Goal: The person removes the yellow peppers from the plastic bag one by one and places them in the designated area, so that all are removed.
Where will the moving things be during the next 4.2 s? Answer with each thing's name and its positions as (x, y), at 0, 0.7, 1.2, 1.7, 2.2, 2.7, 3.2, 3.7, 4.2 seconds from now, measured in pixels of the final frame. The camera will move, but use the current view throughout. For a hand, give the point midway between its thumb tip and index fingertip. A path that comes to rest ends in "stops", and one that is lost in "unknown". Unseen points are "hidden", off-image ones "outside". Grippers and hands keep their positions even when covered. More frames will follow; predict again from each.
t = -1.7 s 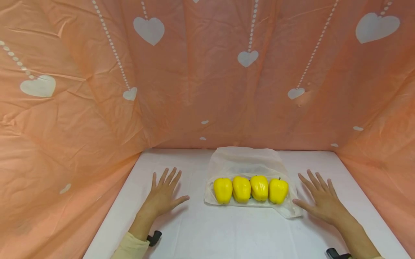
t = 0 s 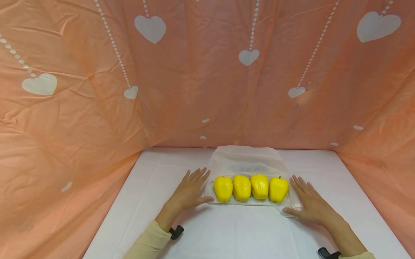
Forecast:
yellow bell pepper: (223, 189) (223, 189) (223, 189) (224, 188) (223, 188) (223, 187) (218, 182) (208, 176) (199, 171)
left hand: (208, 185) (218, 188) (219, 188) (219, 189) (219, 189) (219, 187) (213, 182) (202, 177) (193, 173)

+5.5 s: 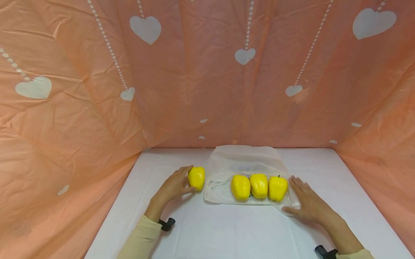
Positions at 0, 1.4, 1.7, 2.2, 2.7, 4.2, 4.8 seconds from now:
left hand: (191, 179) (192, 181) (194, 181) (199, 178) (209, 180) (233, 185) (237, 186)

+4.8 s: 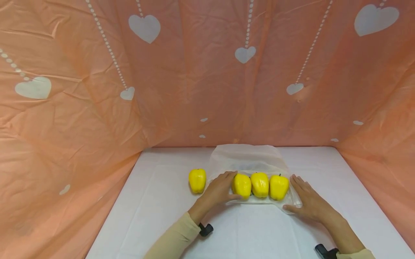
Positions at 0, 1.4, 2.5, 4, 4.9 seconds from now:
yellow bell pepper: (242, 186) (237, 185) (226, 177) (190, 166) (177, 170)
left hand: (238, 185) (233, 186) (221, 178) (184, 167) (172, 171)

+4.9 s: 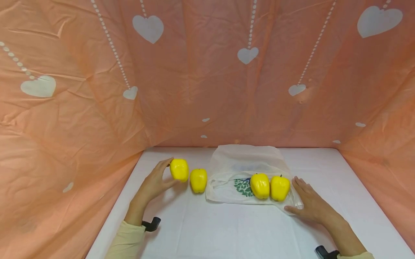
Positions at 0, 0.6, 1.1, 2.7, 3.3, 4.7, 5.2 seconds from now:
yellow bell pepper: (179, 170) (179, 175) (180, 178) stops
left hand: (173, 170) (173, 175) (174, 178) (176, 178) (180, 176) (212, 179) (225, 181)

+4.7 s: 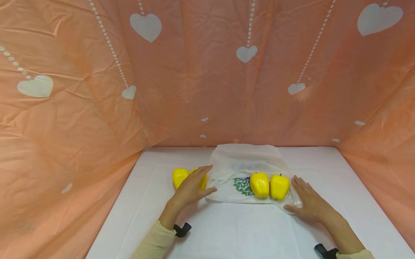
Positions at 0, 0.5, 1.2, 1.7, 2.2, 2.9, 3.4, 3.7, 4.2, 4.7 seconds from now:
yellow bell pepper: (260, 185) (260, 185) (260, 185) (260, 185) (260, 185) (260, 185) (259, 185) (258, 186) (253, 185) (246, 183)
left hand: (212, 178) (225, 181) (238, 184) (247, 184) (253, 185) (255, 184) (255, 185) (254, 186) (249, 186) (241, 184)

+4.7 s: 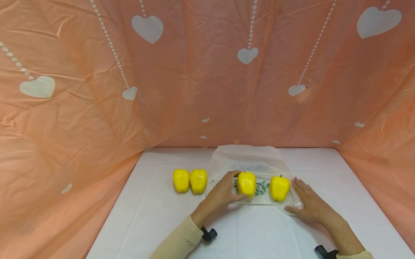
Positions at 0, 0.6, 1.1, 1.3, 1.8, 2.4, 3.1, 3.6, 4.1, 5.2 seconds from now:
yellow bell pepper: (246, 184) (237, 180) (230, 177) (226, 175) (216, 171) (203, 168) (188, 166) (175, 166) (167, 167) (162, 176)
left hand: (242, 185) (232, 181) (224, 178) (221, 177) (210, 173) (198, 170) (182, 168) (169, 168) (161, 169) (156, 177)

